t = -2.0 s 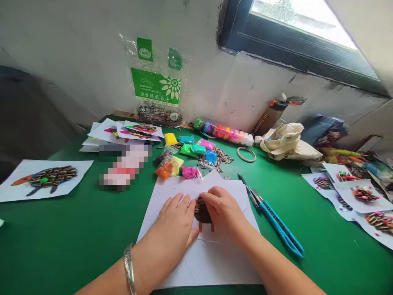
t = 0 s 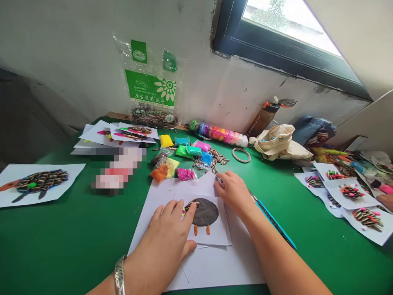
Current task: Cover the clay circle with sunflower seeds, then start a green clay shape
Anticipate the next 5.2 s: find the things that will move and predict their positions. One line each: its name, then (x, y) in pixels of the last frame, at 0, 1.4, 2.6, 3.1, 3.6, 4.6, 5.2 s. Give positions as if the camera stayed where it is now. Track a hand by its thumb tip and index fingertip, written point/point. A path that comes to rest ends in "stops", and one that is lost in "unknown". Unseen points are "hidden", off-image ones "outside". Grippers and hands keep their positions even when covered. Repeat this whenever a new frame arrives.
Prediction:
striped sunflower seed: hidden hidden hidden hidden (215, 166) (210, 190) (206, 202)
left hand: (190, 240)/(195, 207) (195, 249)/(201, 210) (197, 240)/(200, 208) (197, 240)/(200, 209) (195, 230)/(197, 202) (194, 234)/(199, 211) (192, 222)/(194, 213)
right hand: (217, 182)/(216, 183) (238, 193)/(235, 200) (233, 187)/(227, 174) (220, 178)/(225, 179) (212, 168)/(215, 168) (209, 194)/(206, 187) (210, 204)/(207, 208)

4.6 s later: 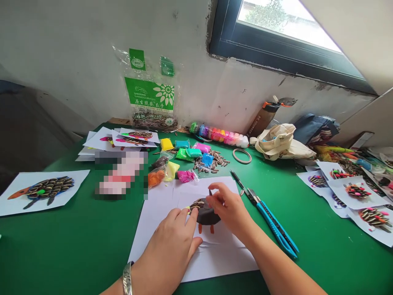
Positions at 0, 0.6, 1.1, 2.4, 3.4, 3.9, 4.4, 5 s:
striped sunflower seed: (210, 193) (206, 205) (202, 206) (201, 206) hidden hidden hidden hidden
striped sunflower seed: hidden hidden hidden hidden hidden (212, 166) (221, 193) (209, 200)
left hand: (195, 237)/(199, 214) (193, 225)/(195, 216) (191, 225)/(192, 211) (191, 225)/(192, 207) (192, 227)/(193, 206) (189, 219)/(191, 203) (190, 241)/(194, 198) (198, 230)/(191, 195)
right hand: (209, 197)/(206, 190) (210, 207)/(207, 210) (205, 207)/(204, 211) (206, 206)/(208, 217) (220, 173)/(215, 177) (215, 172)/(212, 174) (223, 192)/(219, 190) (213, 201)/(211, 202)

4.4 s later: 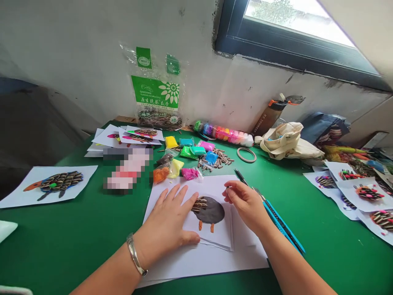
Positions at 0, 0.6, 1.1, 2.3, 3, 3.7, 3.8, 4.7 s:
white paper card with dark clay circle: (208, 210) (208, 202) stops
striped sunflower seed: (226, 191) (213, 197) (206, 204) (205, 203) hidden hidden hidden hidden
left hand: (194, 237)/(198, 195) (202, 226)/(195, 192) (198, 219)/(195, 198) (198, 225)/(199, 202) (198, 225)/(200, 203) (199, 225)/(200, 203) (198, 225)/(199, 203) (199, 225)/(201, 206)
right hand: (227, 190)/(224, 188) (217, 198)/(215, 199) (214, 206)/(209, 211) (211, 205)/(211, 217) (215, 205)/(217, 215) (212, 207)/(213, 218) (218, 202)/(218, 212) (245, 187)/(245, 193)

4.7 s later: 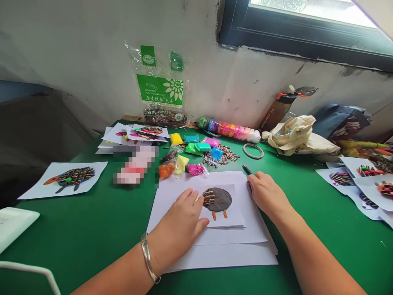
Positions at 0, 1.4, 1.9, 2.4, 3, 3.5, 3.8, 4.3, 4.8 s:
striped sunflower seed: (249, 185) (213, 202) (211, 202) (211, 203) (210, 203) hidden hidden hidden hidden
left hand: (205, 219)/(206, 200) (206, 219)/(207, 204) stops
right hand: (252, 183)/(251, 189) (220, 207)/(215, 212) (217, 205)/(214, 214) (218, 205)/(216, 215) (215, 203)/(215, 215) (218, 204)/(217, 213) (217, 204)/(217, 214) (223, 201)/(219, 209) (220, 204)/(218, 215)

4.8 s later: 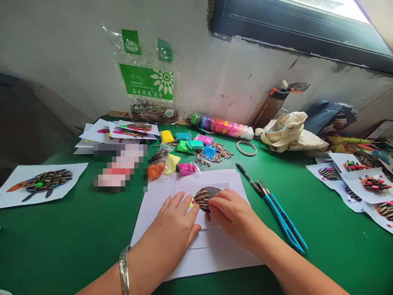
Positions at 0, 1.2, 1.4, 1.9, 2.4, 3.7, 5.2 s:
striped sunflower seed: hidden hidden hidden hidden (216, 156) (207, 186) (205, 189)
left hand: (195, 225)/(200, 209) (193, 223)/(200, 212) (193, 226)/(201, 214) (192, 220)/(196, 210) (192, 220)/(195, 211) (202, 214)/(202, 192) (202, 212)/(202, 193)
right hand: (212, 206)/(210, 218) (214, 204)/(212, 217) (219, 196)/(213, 202) (228, 166)/(222, 168) (219, 161)/(216, 164) (213, 186)/(206, 189) (211, 190)/(207, 197)

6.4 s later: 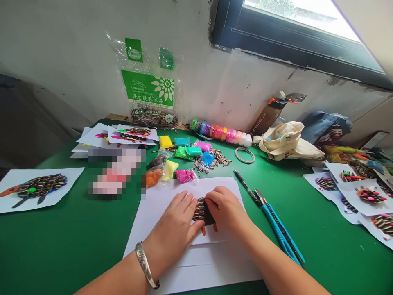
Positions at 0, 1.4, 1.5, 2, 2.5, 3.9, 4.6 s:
striped sunflower seed: hidden (226, 171) (226, 171) (226, 171) (226, 171) (226, 171) (223, 179)
right hand: (210, 198)/(207, 205) (215, 199)/(208, 198) (213, 200)/(208, 204) (210, 200)/(207, 206) (208, 200)/(207, 206) (231, 179)/(224, 174) (227, 182)/(223, 183)

